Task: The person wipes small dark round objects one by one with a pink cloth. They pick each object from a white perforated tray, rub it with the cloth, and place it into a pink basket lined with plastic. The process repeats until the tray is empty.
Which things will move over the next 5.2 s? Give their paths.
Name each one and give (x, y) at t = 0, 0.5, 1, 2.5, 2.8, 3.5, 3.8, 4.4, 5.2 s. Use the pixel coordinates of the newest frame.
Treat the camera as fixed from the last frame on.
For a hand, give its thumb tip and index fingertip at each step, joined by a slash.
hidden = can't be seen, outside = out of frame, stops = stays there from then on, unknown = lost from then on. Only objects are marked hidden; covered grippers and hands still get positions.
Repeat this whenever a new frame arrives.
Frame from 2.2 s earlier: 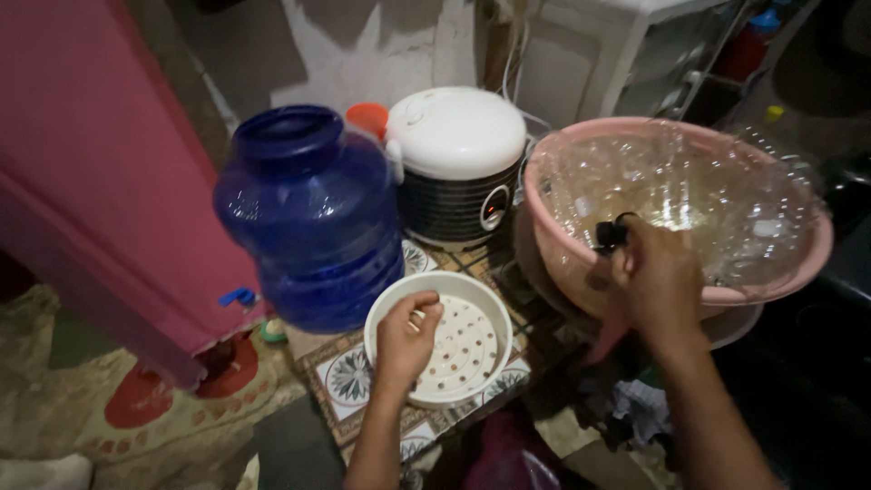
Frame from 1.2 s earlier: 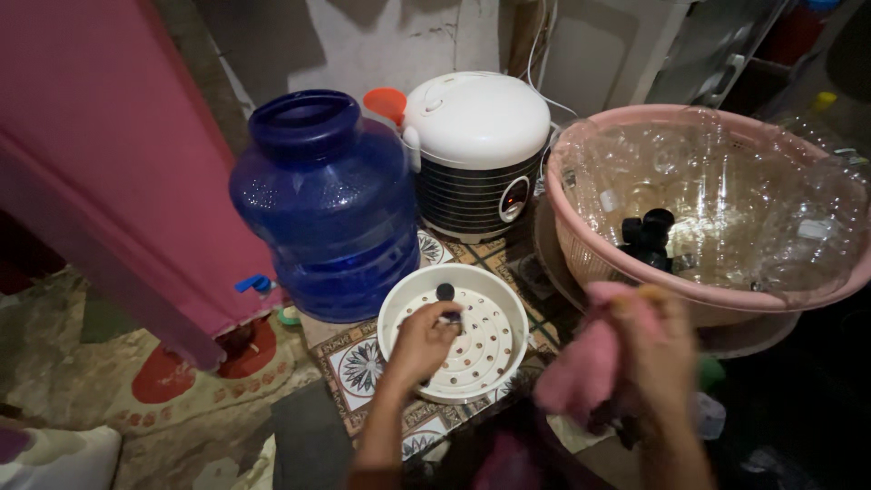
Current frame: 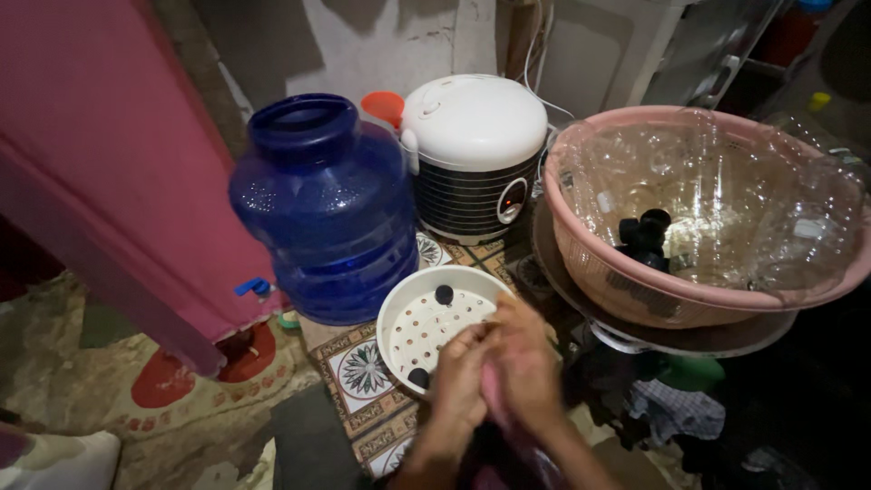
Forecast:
pink cloth: (494, 392) (514, 398) (549, 397) (583, 331) (490, 353) (504, 376) (499, 331) (538, 395) (649, 355)
small black bottle cap: (444, 294) (444, 294) (444, 294) (508, 307) (507, 317) (504, 342) (514, 339) (531, 334) hidden
left hand: (490, 339)/(494, 328) (495, 353)/(495, 342) (518, 327)/(537, 324) (499, 296)/(508, 293) (492, 303)/(497, 299) (492, 324)/(495, 307) (494, 337)/(506, 323) (509, 323)/(527, 318) (443, 348)/(440, 343)
right hand: (520, 327)/(510, 320) (528, 305)/(506, 304) (554, 338)/(544, 321) (610, 272)/(633, 268) (499, 327)/(502, 309) (521, 330)/(512, 319) (503, 327)/(502, 320) (572, 306)/(555, 298) (625, 269)/(628, 252)

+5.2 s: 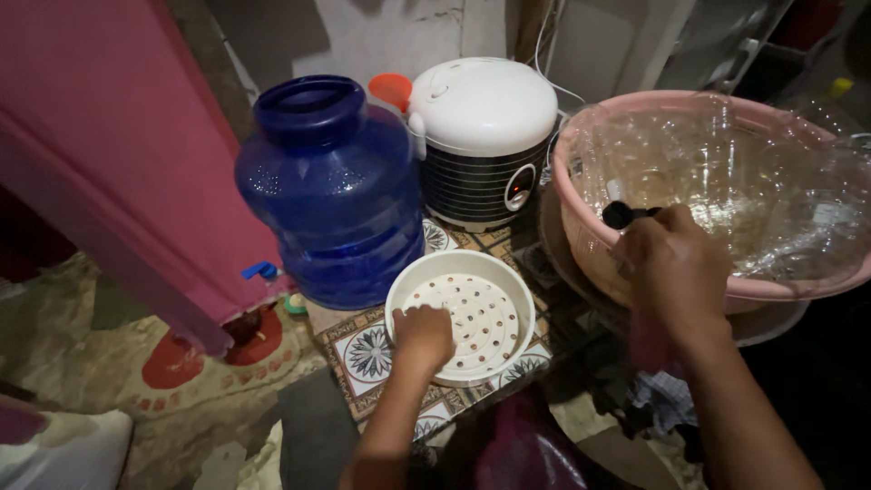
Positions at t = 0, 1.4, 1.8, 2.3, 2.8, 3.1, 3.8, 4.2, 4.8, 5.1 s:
pink cloth: (651, 340) (503, 366) (505, 327) (523, 368) (539, 353) (553, 353) (640, 316) (586, 340) (534, 371) (545, 385)
white perforated tray: (460, 318) (460, 318) (460, 318) (460, 318) (460, 318) (460, 318) (460, 318) (477, 301) (450, 306) (462, 298)
small black bottle cap: hidden (499, 315) (504, 310) (510, 304) (516, 298) (532, 287) hidden hidden hidden hidden
left hand: (444, 335)/(441, 330) (510, 326)/(507, 303) (505, 324)/(510, 312) (511, 328)/(519, 320) (500, 295)/(513, 293) (506, 286)/(516, 280) (491, 378)/(481, 352) (478, 379)/(480, 381) (445, 377)/(463, 362) (424, 318)/(363, 280)
right hand: (628, 255)/(631, 238) (522, 313)/(514, 299) (506, 313)/(510, 298) (535, 283)/(519, 283) (539, 293)/(534, 280) (542, 293)/(551, 275) (615, 240)/(618, 229) (569, 285)/(574, 268) (505, 355)/(507, 325) (512, 364)/(515, 340)

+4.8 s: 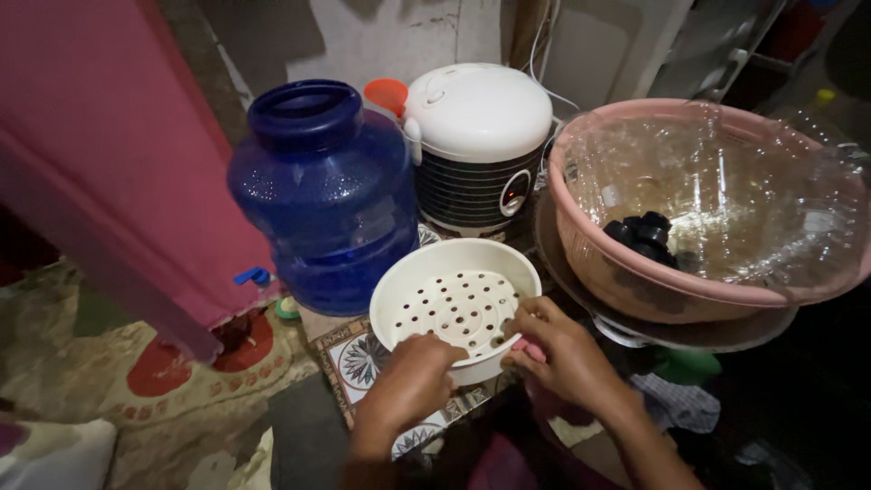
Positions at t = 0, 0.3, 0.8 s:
pink cloth: (536, 374) (547, 389) (585, 363)
left hand: (446, 381)/(465, 366) (426, 321)/(364, 282) (412, 325)/(382, 286)
right hand: (507, 359)/(509, 328) (514, 368)/(517, 344) (584, 303)/(596, 248)

